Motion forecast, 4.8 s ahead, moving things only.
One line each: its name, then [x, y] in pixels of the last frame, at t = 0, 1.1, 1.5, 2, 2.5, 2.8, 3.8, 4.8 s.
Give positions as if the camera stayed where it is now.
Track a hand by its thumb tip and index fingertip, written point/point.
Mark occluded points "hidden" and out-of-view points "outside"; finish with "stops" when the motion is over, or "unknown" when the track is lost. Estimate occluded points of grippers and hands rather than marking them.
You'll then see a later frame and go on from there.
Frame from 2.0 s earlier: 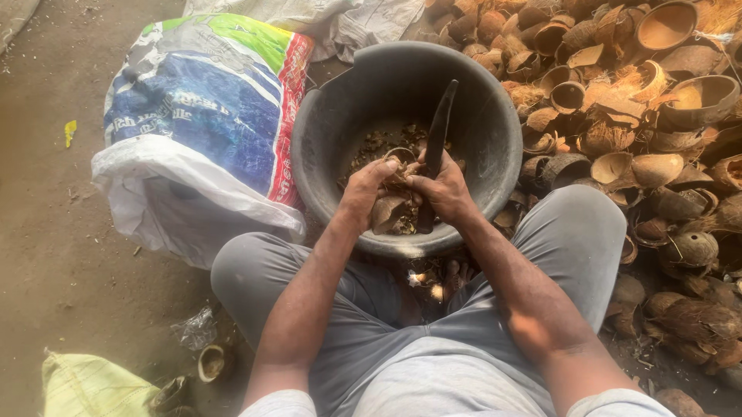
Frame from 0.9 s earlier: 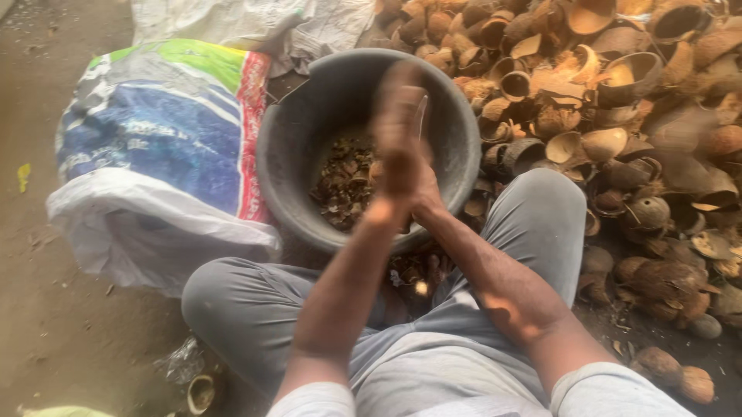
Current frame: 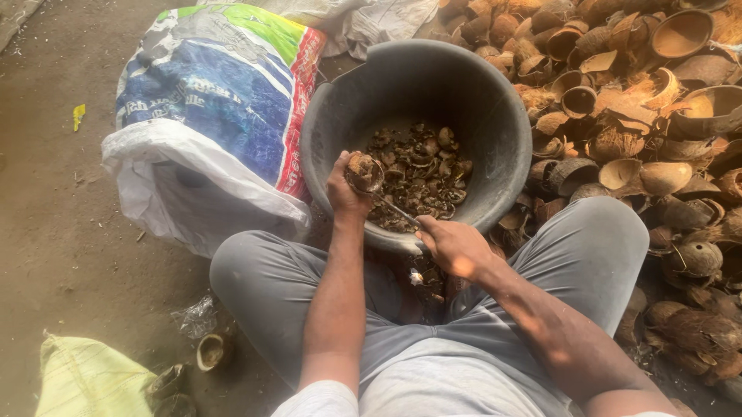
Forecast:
dark-handled knife: [405, 215] [411, 209] [445, 183] [644, 177] [499, 170] [503, 179] [482, 173] [473, 161]
small coconut shell half: [364, 174] [384, 185] [397, 183] hidden hidden hidden hidden hidden
left hand: [344, 153]/[354, 151] [374, 168]/[383, 168] [384, 161]/[393, 161] [183, 190]/[182, 183] [240, 210]/[235, 208] [245, 200]/[235, 198] [234, 181]/[213, 178] [254, 160]/[227, 148]
right hand: [418, 234]/[421, 223] [413, 223]/[418, 233] [430, 192]/[432, 193] [677, 159]/[638, 153] [482, 174]/[484, 169] [490, 186]/[488, 183] [470, 182]/[469, 179] [461, 171]/[461, 167]

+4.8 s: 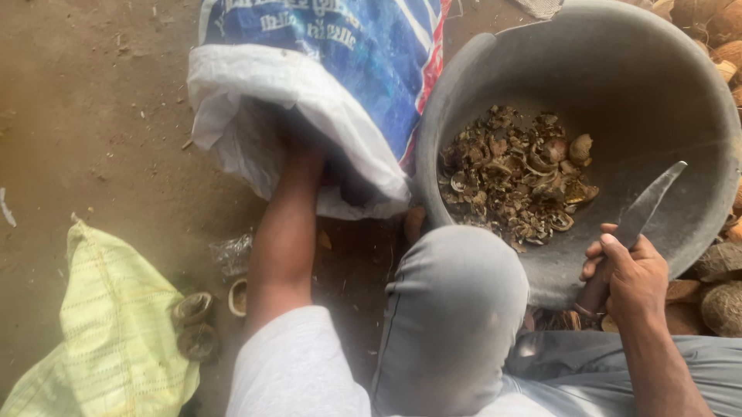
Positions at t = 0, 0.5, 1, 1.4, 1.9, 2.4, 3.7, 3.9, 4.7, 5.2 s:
dark-handled knife: [628, 232] [630, 237] [595, 253] [603, 256] [604, 247] [601, 239] [608, 246] [609, 237] [620, 196] [707, 188]
fibrous brown coconut: hidden [271, 174] [308, 136] [304, 227] [323, 264] [326, 235] [175, 337] [271, 265] [283, 272] [519, 238]
left hand: [333, 109]/[305, 81] [236, 189]/[251, 157] [238, 127]/[266, 93] [290, 212]/[285, 209] [342, 279]/[295, 260] [354, 248]/[303, 237] [229, 311]/[154, 333] [297, 257]/[235, 253] [308, 294]/[270, 246] [509, 297]/[497, 183]
right hand: [607, 238]/[603, 229] [604, 244]/[599, 233] [575, 265]/[570, 253] [582, 271]/[578, 264] [580, 259]/[576, 253] [581, 251]/[575, 242] [584, 253]/[582, 247] [587, 249]/[583, 245] [582, 253]/[579, 238] [622, 271]/[631, 237]

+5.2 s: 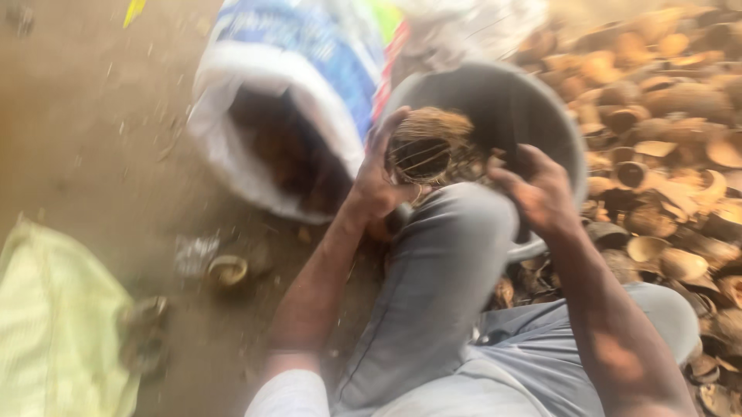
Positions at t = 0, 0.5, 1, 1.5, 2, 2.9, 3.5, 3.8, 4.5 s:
dark-handled knife: [539, 137] [591, 113] [500, 187] [474, 209] [468, 216] [455, 207] [454, 203] [447, 204] [446, 199]
fibrous brown coconut: [427, 145] [555, 136] [441, 162] [453, 182] [456, 186] [433, 182] [437, 174] [435, 179] [428, 170]
left hand: [427, 192]/[409, 108] [504, 117]/[497, 134] [416, 141]/[438, 139] [439, 152]/[437, 146] [441, 153]/[445, 155] [412, 152]/[426, 154] [411, 148]/[420, 148] [415, 152]/[419, 151] [402, 154]/[422, 148]
right hand: [493, 171]/[497, 157] [538, 145]/[530, 143] [504, 206]/[502, 197] [495, 230]/[478, 205] [483, 234]/[467, 209] [474, 226]/[451, 202] [456, 215]/[452, 210] [454, 218]/[448, 218] [460, 218]/[449, 189]

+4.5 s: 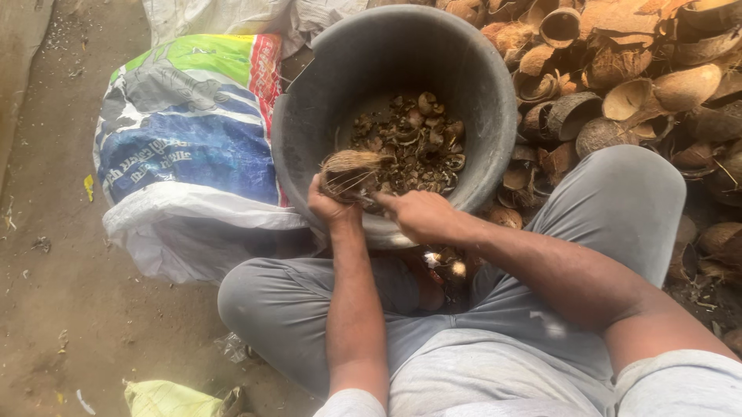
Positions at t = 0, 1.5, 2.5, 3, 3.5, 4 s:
dark-handled knife: [371, 202] [372, 205] [366, 205] [384, 190] [380, 194] [368, 195]
left hand: [318, 179]/[331, 161] [323, 177]/[337, 171] [310, 177]/[323, 160] [323, 165]/[345, 156] [330, 171]/[344, 164] [314, 178]/[331, 164]
right hand: [392, 211]/[371, 188] [377, 215]/[369, 203] [377, 217]/[372, 203] [405, 197]/[386, 180] [407, 201]/[385, 186] [379, 204]/[368, 188]

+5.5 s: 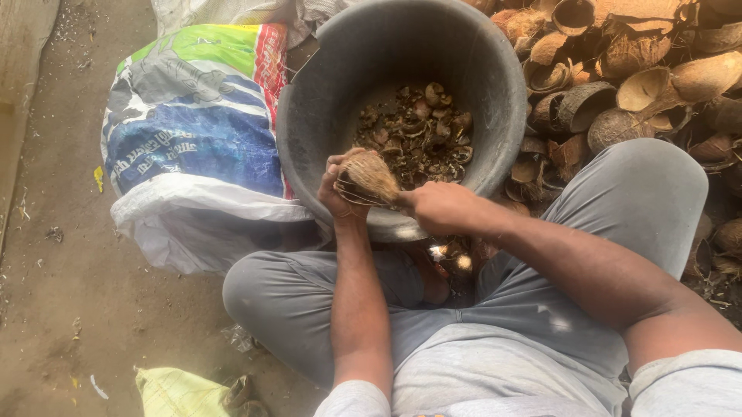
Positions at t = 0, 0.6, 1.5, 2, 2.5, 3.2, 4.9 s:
dark-handled knife: [397, 203] [397, 190] [383, 190] [399, 173] [406, 161] hidden [442, 142]
fibrous brown coconut: [368, 177] [371, 173] [363, 169] [326, 158] hidden hidden hidden
left hand: [333, 167]/[344, 161] [335, 169]/[342, 160] [323, 165]/[328, 158] [290, 168]/[301, 153] [465, 81]/[471, 49] [332, 260]/[330, 260] [344, 84]/[328, 80]
right hand: [415, 209]/[397, 199] [414, 201]/[398, 187] [391, 205]/[384, 193] [410, 190]/[415, 183] [413, 176]/[420, 163] [427, 179]/[435, 163] [443, 164]/[448, 140]

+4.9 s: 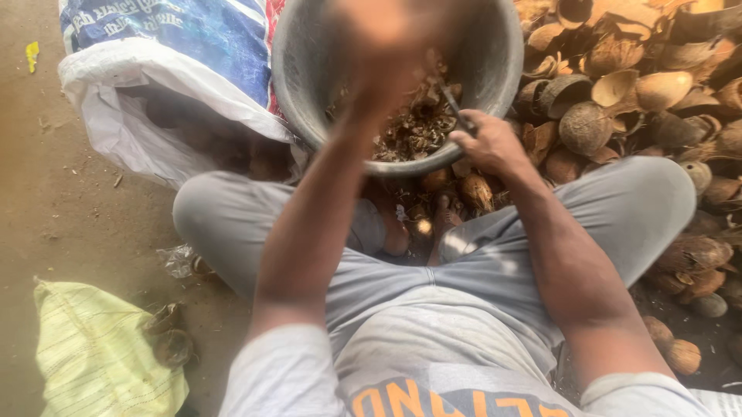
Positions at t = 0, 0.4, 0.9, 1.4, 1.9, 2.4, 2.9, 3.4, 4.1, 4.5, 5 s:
dark-handled knife: [458, 115] [468, 84] [459, 82] [388, 153] [386, 140] [390, 137] [457, 96] [419, 120] [415, 138] [402, 146] [383, 157]
orange-brown coconut shell half: hidden hidden [312, 180] [368, 167] [394, 161] [379, 137] [346, 123] [336, 110] [327, 113] [344, 114] [347, 116]
left hand: [405, 12]/[390, 3] [333, 156]/[331, 162] [291, 165]/[304, 165] [334, 151]/[356, 138] [376, 138]/[381, 135] [349, 119]/[368, 121] [304, 122]/[331, 102] [294, 109]/[314, 87] [301, 104]/[310, 89] [326, 106]/[329, 87] [329, 101]/[338, 96]
right hand: [454, 134]/[461, 115] [461, 107]/[469, 84] [451, 105]/[456, 88] [383, 170]/[380, 153] [397, 155]/[396, 139] [393, 150]/[393, 135] [454, 102]/[454, 103] [430, 132]/[434, 133] [421, 158]/[421, 135] [434, 148]/[410, 133] [407, 170]/[391, 142]

